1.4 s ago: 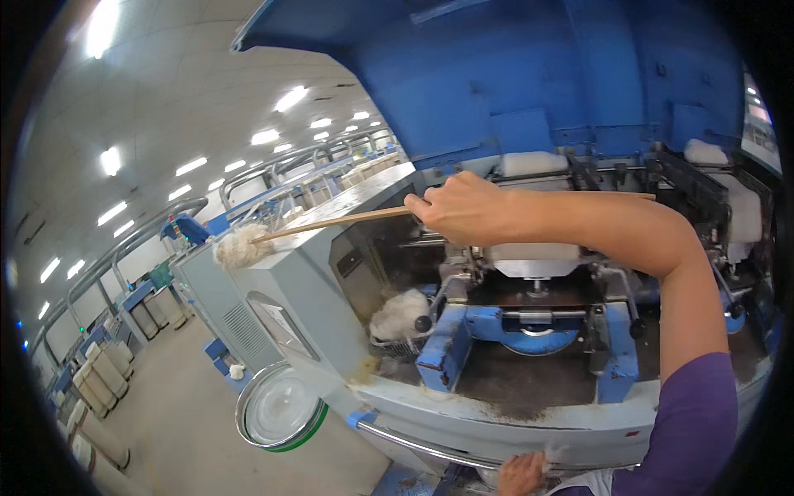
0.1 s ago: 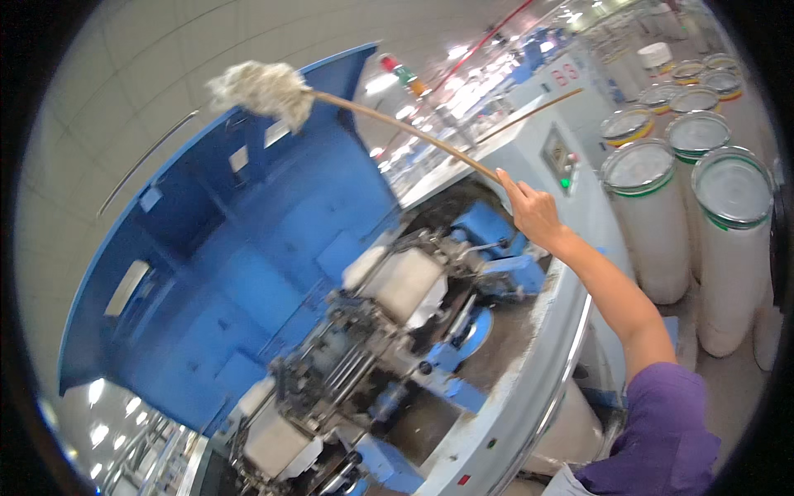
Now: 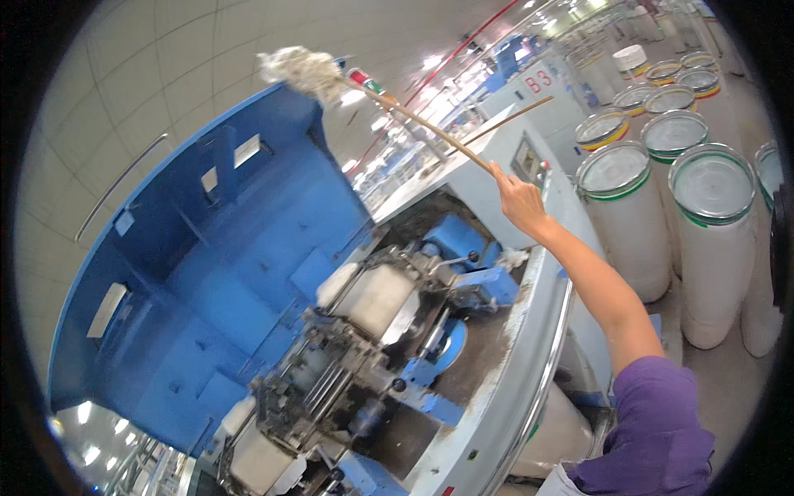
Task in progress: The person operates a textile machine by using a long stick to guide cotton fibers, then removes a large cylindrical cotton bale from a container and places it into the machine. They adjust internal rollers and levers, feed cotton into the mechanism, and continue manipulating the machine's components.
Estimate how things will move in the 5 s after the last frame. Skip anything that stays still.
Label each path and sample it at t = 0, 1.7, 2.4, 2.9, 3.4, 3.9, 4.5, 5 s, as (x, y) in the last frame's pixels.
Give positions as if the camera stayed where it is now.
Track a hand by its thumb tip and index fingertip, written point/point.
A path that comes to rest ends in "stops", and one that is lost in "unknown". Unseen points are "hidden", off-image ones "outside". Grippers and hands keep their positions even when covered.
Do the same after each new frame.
long stick with fluffy cotton head: (428, 125) (465, 154) (468, 156) (505, 122) (616, 94) (478, 156) (233, 391) (453, 176)
blue hinged machine cover marked B2: (198, 267) (198, 267) (200, 249) (222, 264) (245, 279) (261, 323) (288, 350) (292, 338)
small wad of cotton: hidden (89, 172) (107, 160) (124, 186) (154, 225) (325, 323) (432, 360) (394, 371)
left hand: outside (101, 172)/(87, 173) (115, 157)/(112, 158) unknown
right hand: (505, 188)/(494, 162) (463, 159)/(459, 158) (466, 162)/(467, 161) (512, 128)/(495, 127) (700, 112)/(688, 101) (609, 142)/(592, 136) (237, 422)/(203, 425) (538, 180)/(513, 168)

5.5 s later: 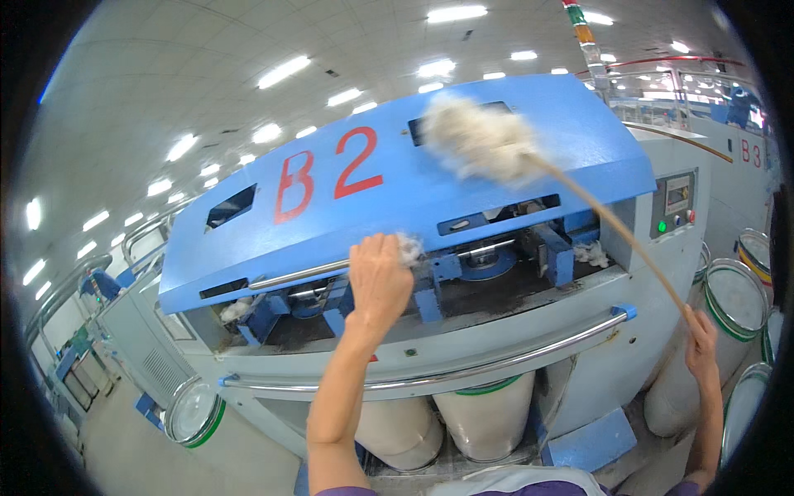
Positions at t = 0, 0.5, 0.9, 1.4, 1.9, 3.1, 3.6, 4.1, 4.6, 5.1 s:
long stick with fluffy cotton head: (602, 211) (488, 156) (527, 98) (624, 99) (570, 116) (324, 166) (473, 127) (324, 220) (422, 224) (707, 184)
blue hinged machine cover marked B2: (378, 186) (383, 208) (398, 229) (419, 219) (400, 234) (400, 260) (407, 264) (407, 256) stops
small wad of cotton: (408, 249) (430, 300) (429, 324) hidden hidden hidden (364, 373) (366, 359) hidden hidden
left hand: (395, 261)/(398, 255) (415, 304)/(419, 295) (422, 331)/(420, 323) (423, 347)/(414, 341) (379, 363)/(370, 358) (351, 377)/(359, 360) (356, 378)/(364, 361) (359, 368)/(361, 357) (354, 369)/(357, 362) (353, 363)/(349, 362)
right hand: (691, 327)/(687, 307) (572, 191)/(547, 169) (583, 107)/(572, 89) (676, 116)/(677, 114) (571, 126)/(572, 124) (329, 165)/(327, 166) (547, 132)/(540, 123) (422, 293)/(418, 267) (577, 374)/(559, 319) unknown

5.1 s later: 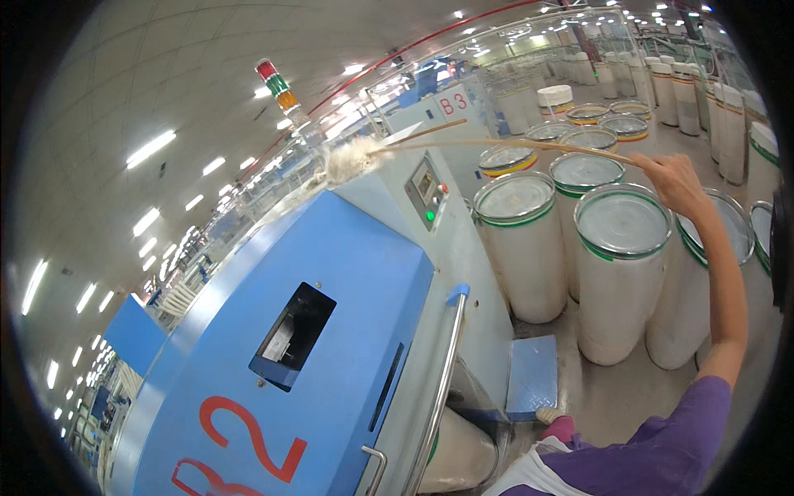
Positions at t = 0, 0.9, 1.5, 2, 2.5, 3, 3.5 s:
long stick with fluffy cotton head: (521, 144) (522, 101) (391, 146) (391, 146) hidden hidden hidden
blue hinged machine cover marked B2: (254, 397) (235, 385) (106, 283) (94, 357) stops
right hand: (654, 177)/(636, 155) (608, 122)/(599, 113) (465, 234)/(460, 229) (439, 369)/(451, 360) (442, 367)/(450, 360) (441, 345)/(448, 345) (485, 384)/(472, 373)

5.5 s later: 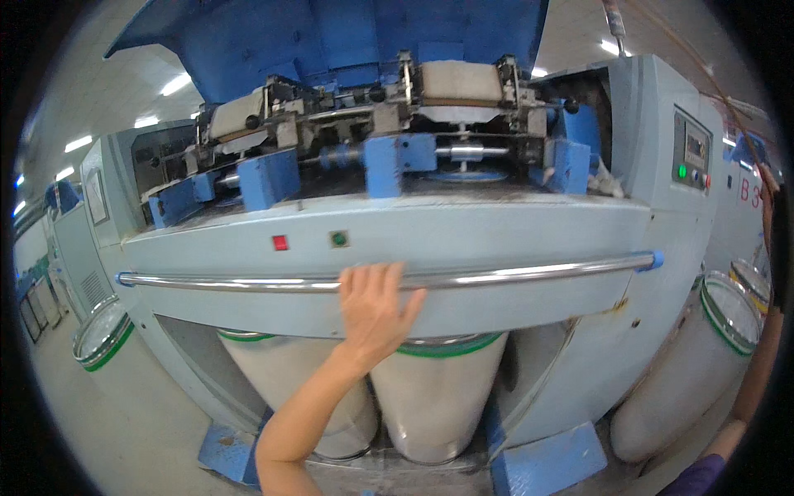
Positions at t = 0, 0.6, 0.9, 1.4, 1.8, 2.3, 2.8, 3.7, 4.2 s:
thin wooden stick: hidden (280, 141) (287, 147) (198, 148) (173, 53) hidden hidden hidden hidden
left hand: (411, 297)/(400, 274) (216, 274)/(209, 285) (215, 272)/(208, 284) (220, 277)/(213, 282) (219, 274)/(213, 276) (212, 265)/(208, 263) (256, 331)/(235, 310) unknown

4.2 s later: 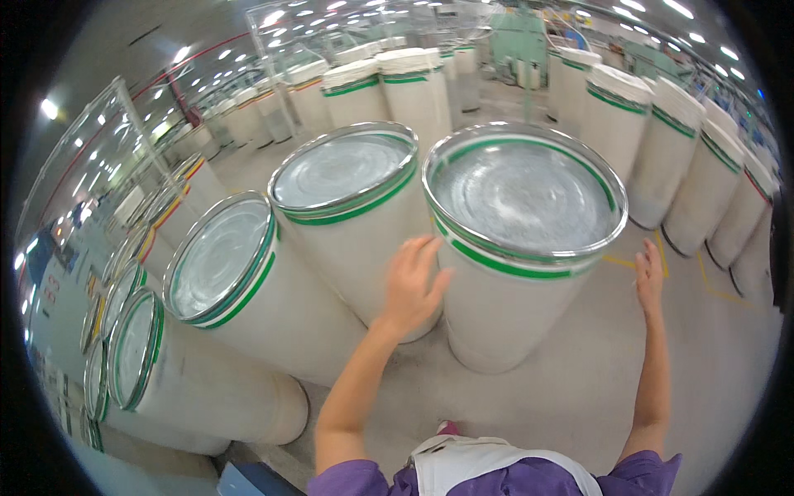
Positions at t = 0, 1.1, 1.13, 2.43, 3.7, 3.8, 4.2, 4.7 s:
empty white can with green band: (515, 254) (468, 308) (470, 310) (418, 144) hidden hidden hidden hidden
empty white can with green band: (366, 236) (366, 236) (366, 236) (359, 258) (174, 266) (174, 266) hidden hidden
left hand: (449, 270)/(441, 242) (583, 370)/(579, 385) (585, 374)/(585, 389) (430, 169)/(439, 174) (243, 183)/(240, 186) (242, 182)/(240, 185) (207, 161)/(203, 160) (182, 158)/(180, 158)
right hand: (641, 261)/(646, 245) (472, 206)/(448, 196) (463, 210)/(439, 201) (347, 162)/(323, 166) (253, 172)/(251, 176) (257, 173)/(257, 174) (266, 159)/(267, 160) (239, 172)/(239, 174)

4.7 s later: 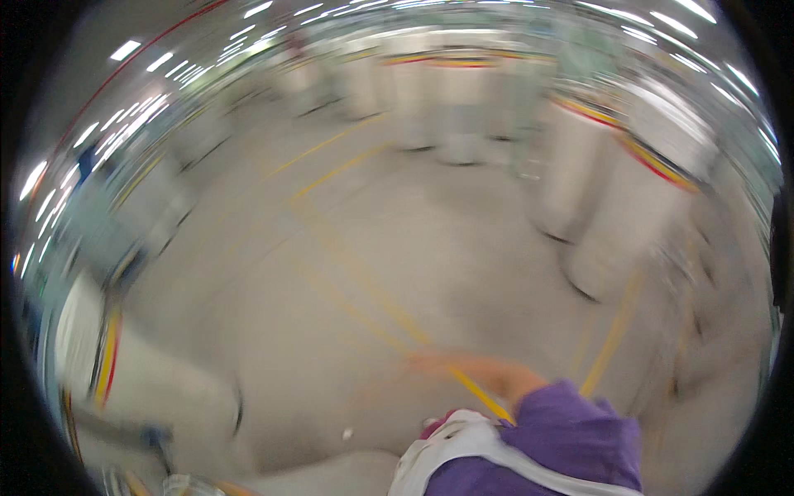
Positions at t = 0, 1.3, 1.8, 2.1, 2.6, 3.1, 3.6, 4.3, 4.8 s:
yellow and red banded can full of coiled cotton: (136, 366) (93, 344) (81, 318) (104, 342) (115, 323) (125, 327) (107, 323) (88, 266) (107, 266)
left hand: outside (96, 382)/(97, 385) (112, 331)/(112, 337) (120, 291)/(121, 297) (123, 278)/(130, 279) (114, 289)/(119, 291) (111, 291)/(114, 290) (108, 303)/(112, 297) (133, 274)/(134, 264)
right hand: (418, 371)/(416, 369) (100, 317)/(100, 315) (102, 300)/(101, 305) (113, 319)/(113, 324) (126, 364)/(127, 370) (132, 380)/(134, 388) (116, 407)/(119, 417) (107, 388)/(114, 401) (129, 343)/(139, 351)

